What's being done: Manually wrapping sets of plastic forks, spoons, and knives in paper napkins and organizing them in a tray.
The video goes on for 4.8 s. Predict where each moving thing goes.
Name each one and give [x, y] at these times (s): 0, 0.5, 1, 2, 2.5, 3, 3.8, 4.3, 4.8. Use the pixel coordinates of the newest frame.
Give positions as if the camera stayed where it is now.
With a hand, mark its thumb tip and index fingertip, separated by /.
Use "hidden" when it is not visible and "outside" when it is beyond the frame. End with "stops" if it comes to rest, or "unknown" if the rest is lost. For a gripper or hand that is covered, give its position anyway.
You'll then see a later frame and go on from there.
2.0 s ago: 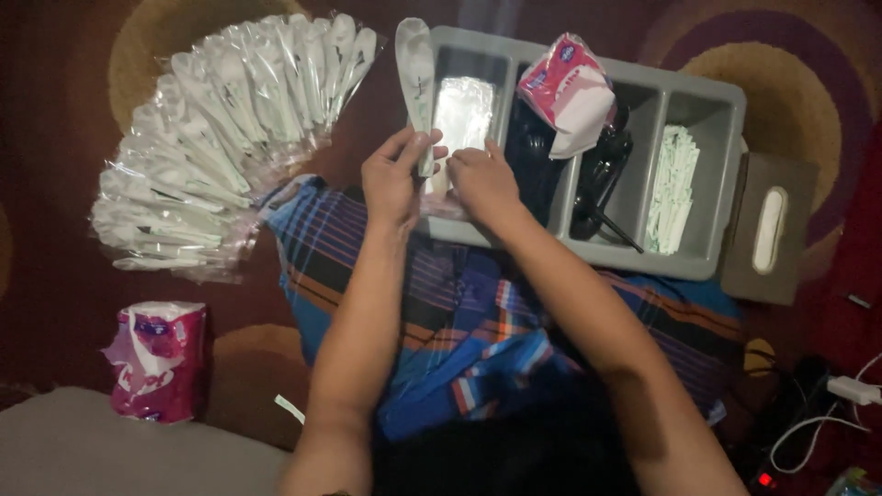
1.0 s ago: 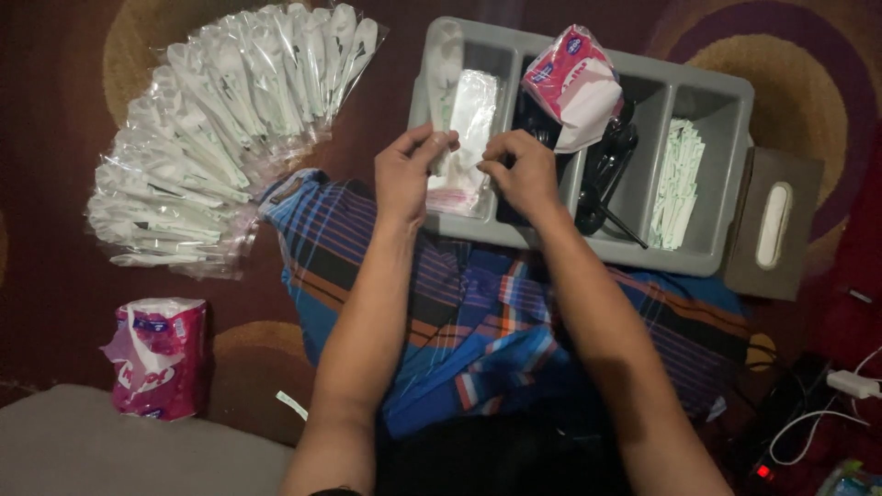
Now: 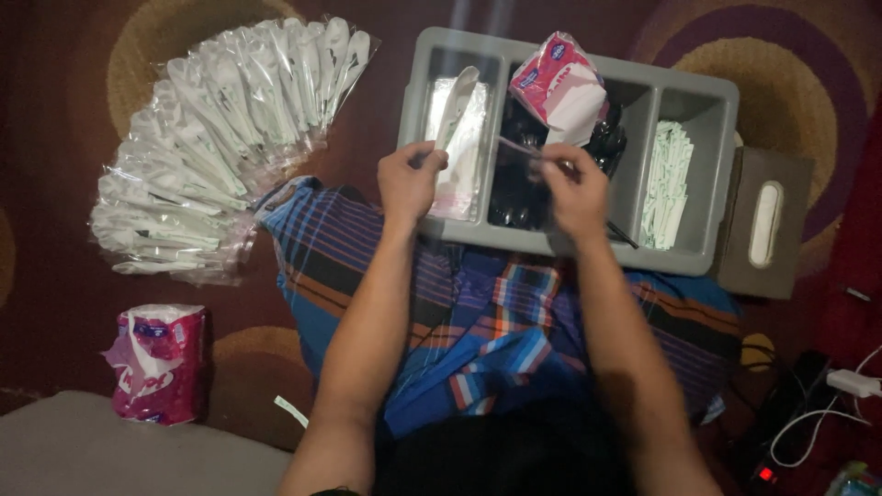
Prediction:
napkin-wrapped cutlery bundle: [452, 117] [554, 188] [565, 188] [585, 206] [596, 231] [591, 233] [589, 232] [573, 215] [591, 234]
clear plastic sleeve: [531, 152] [600, 249] [584, 237] [658, 234] [674, 231] [668, 217] [683, 219] [692, 211] [681, 216]
left hand: [441, 157]/[437, 151] [541, 218]/[538, 206] [546, 220]/[540, 208] [556, 233]/[554, 220] [563, 253]/[563, 245] [560, 255]/[561, 248] [561, 254]/[559, 247] [548, 240]/[546, 234] [560, 254]/[558, 247]
right hand: [538, 167]/[539, 158] [638, 238]/[617, 234] [569, 242]/[603, 205] [660, 215]/[670, 210] [676, 212]/[681, 208] [661, 212]/[669, 210] [657, 213]/[663, 210] [662, 214]/[668, 209] [652, 213]/[660, 211]

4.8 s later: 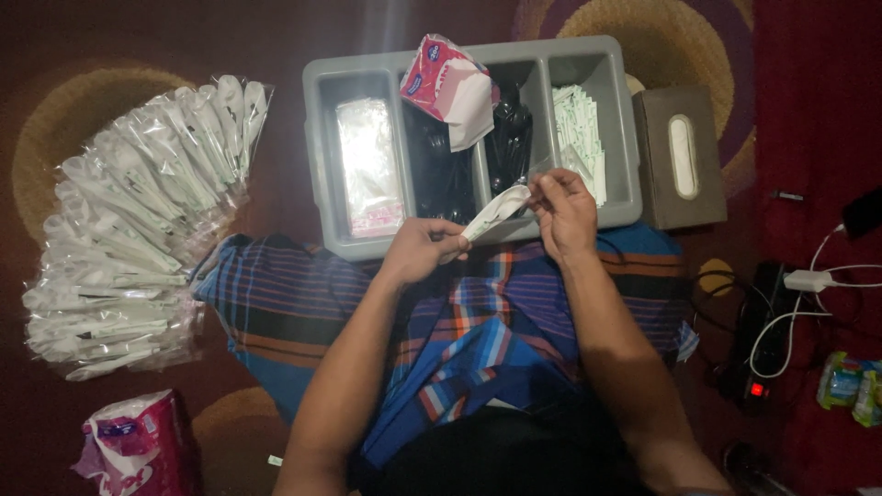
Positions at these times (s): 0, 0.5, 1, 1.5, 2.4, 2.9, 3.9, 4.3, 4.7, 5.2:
napkin-wrapped cutlery bundle: [492, 215] [489, 211] [489, 210] [488, 208] [489, 201] [502, 194] [512, 186] [506, 179] [507, 183] [513, 181]
clear plastic sleeve: [554, 176] [542, 179] [528, 182] [518, 181] [507, 186] stops
left hand: [468, 242]/[468, 236] [464, 240]/[465, 234] [466, 241]/[467, 234] [462, 237]/[463, 231] [465, 233]/[460, 216] [466, 234]/[464, 224] [471, 227]/[466, 218] [467, 225]/[461, 204] [471, 227]/[464, 205] [473, 234]/[465, 214]
right hand: [545, 179]/[553, 174] [535, 184]/[539, 176] [518, 194]/[518, 181] [517, 196]/[518, 176] [487, 216]/[492, 200] [494, 205]/[503, 197] [488, 207]/[501, 198] [485, 212]/[483, 208] [512, 189]/[511, 197] [513, 192]/[510, 192]

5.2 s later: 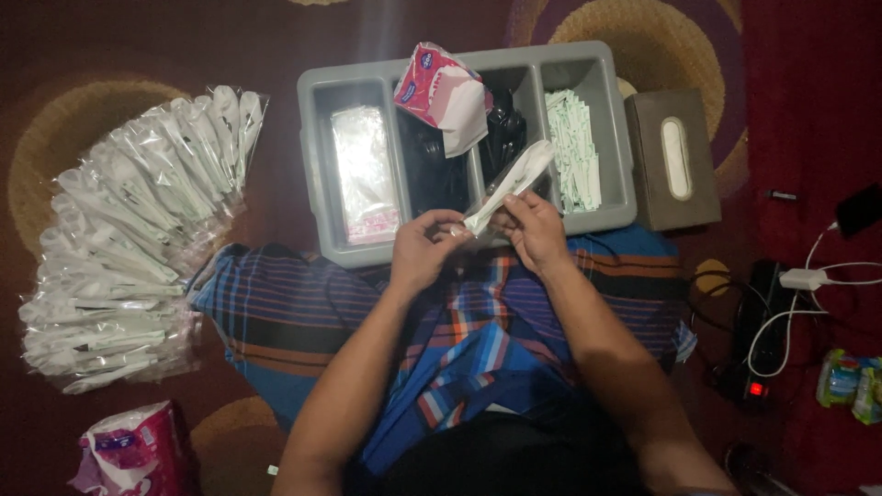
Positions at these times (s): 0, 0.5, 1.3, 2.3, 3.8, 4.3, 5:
napkin-wrapped cutlery bundle: [507, 187] [505, 184] [511, 182] [494, 186] [509, 206] stops
clear plastic sleeve: [504, 190] [503, 190] [508, 186] [494, 189] [509, 208] stops
left hand: [469, 239]/[461, 221] [468, 237]/[459, 220] [467, 234]/[465, 222] [477, 239]/[469, 224] [477, 245]/[473, 231] stops
right hand: [508, 198]/[505, 198] [503, 203]/[501, 204] [493, 203]/[495, 198] [499, 199]/[493, 189] [561, 169]/[548, 163] [555, 171]/[548, 167] [568, 167]/[559, 162]

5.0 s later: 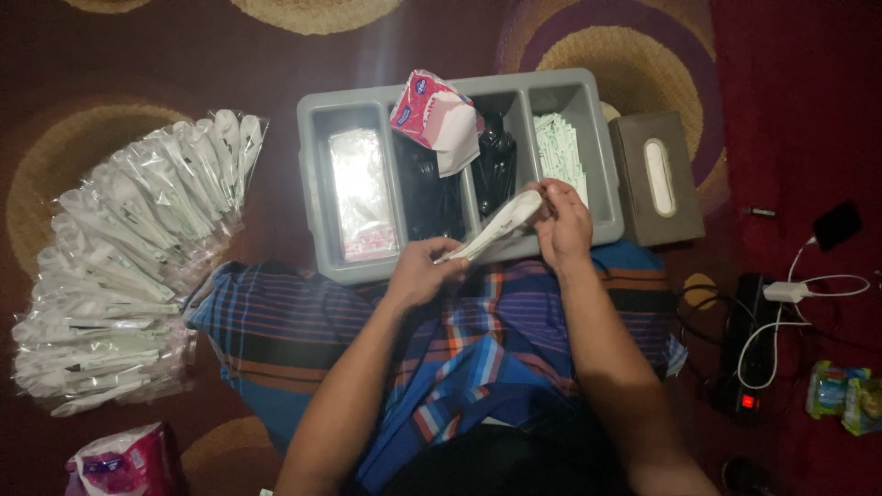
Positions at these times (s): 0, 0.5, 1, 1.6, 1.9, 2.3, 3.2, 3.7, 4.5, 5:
napkin-wrapped cutlery bundle: [496, 227] [417, 179] [88, 223] [54, 311] [50, 310] [57, 306] hidden hidden hidden hidden
clear plastic sleeve: [496, 229] [417, 182] [91, 224] [58, 313] [54, 311] [61, 307] hidden hidden hidden hidden
bagged cutlery set: [106, 397] [106, 397] [106, 397] [106, 397] [106, 397] [106, 397] [109, 392] [114, 378] [141, 380] [141, 380]
left hand: [470, 265]/[465, 250] [415, 230]/[407, 220] [132, 285]/[125, 274] [103, 331]/[101, 338] [110, 326]/[87, 335] [126, 332]/[101, 335] [111, 414]/[90, 432] [93, 411]/[100, 408] [121, 423]/[128, 424] [342, 254]/[330, 233]
right hand: [555, 185]/[547, 180] [512, 185]/[512, 178] [477, 226]/[472, 219] [468, 233]/[465, 229] [466, 233]/[464, 228] [463, 231]/[463, 227] [465, 223]/[461, 219] [465, 224]/[461, 220] [465, 226]/[462, 221] [498, 220]/[494, 213]

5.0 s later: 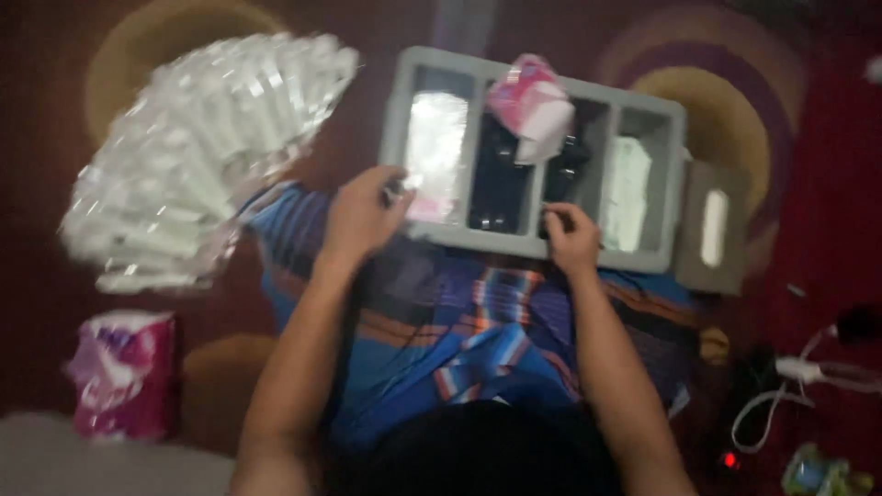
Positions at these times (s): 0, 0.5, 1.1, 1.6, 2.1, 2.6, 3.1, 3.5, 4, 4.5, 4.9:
black plastic fork: hidden [608, 231] [608, 231] [608, 231] [608, 231] [608, 231] [608, 231] [608, 231] [606, 223] [591, 238] [512, 200]
left hand: [409, 199]/[404, 176] [442, 184]/[440, 174] [434, 180]/[432, 181] [433, 177]/[431, 177] [431, 177]/[432, 171] [450, 168]/[430, 138] [436, 165]/[427, 135] [431, 174]/[435, 156] [470, 183]/[469, 165] [535, 264]/[529, 236] [508, 202]/[498, 218]
right hand: [550, 217]/[548, 209] [618, 221]/[624, 211] [646, 231]/[653, 219] [636, 228]/[638, 220] [629, 228]/[633, 219] [622, 229]/[625, 221] [622, 229]/[625, 221] [579, 233]/[591, 216] [593, 230]/[595, 228] [577, 225]/[575, 218] [510, 220]/[510, 217]

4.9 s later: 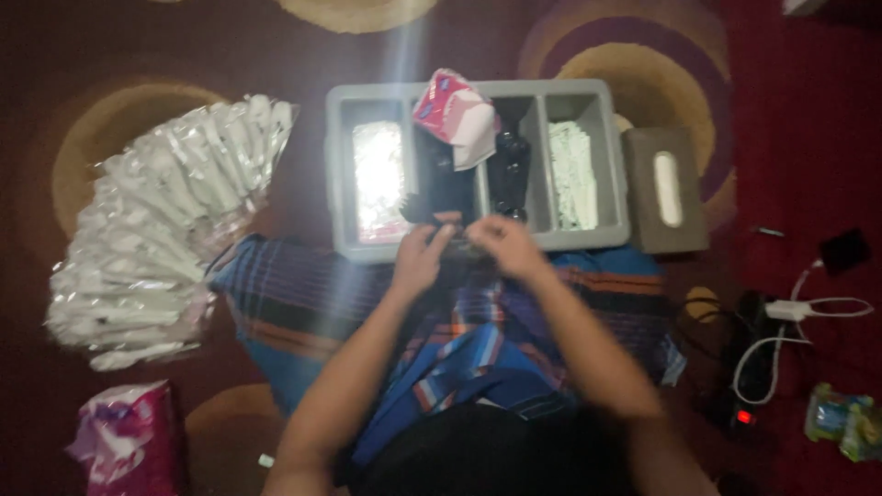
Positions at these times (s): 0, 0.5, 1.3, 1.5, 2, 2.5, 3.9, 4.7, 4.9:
black plastic fork: [438, 223] [411, 213] [457, 191] [458, 185] [470, 177] [469, 173] [454, 180] [463, 180] [465, 188]
white paper napkin: [474, 134] [473, 140] [476, 159] [474, 167] [469, 170] [466, 169] [458, 180] [458, 180] [458, 189]
left hand: [456, 221]/[454, 236] [436, 221]/[430, 215] [474, 217]/[459, 204] [467, 224]/[455, 208] [463, 227]/[456, 216] [463, 222]/[443, 219] [455, 225]/[449, 219] [456, 232]/[448, 214] [455, 242]/[448, 224]
right hand: [471, 236]/[472, 232] [487, 151]/[498, 143] [494, 193]/[492, 195] [493, 199]/[491, 202] [487, 209]/[490, 213] [483, 213]/[483, 215] [487, 198]/[491, 189] [481, 119]/[483, 113] [479, 113]/[479, 108]

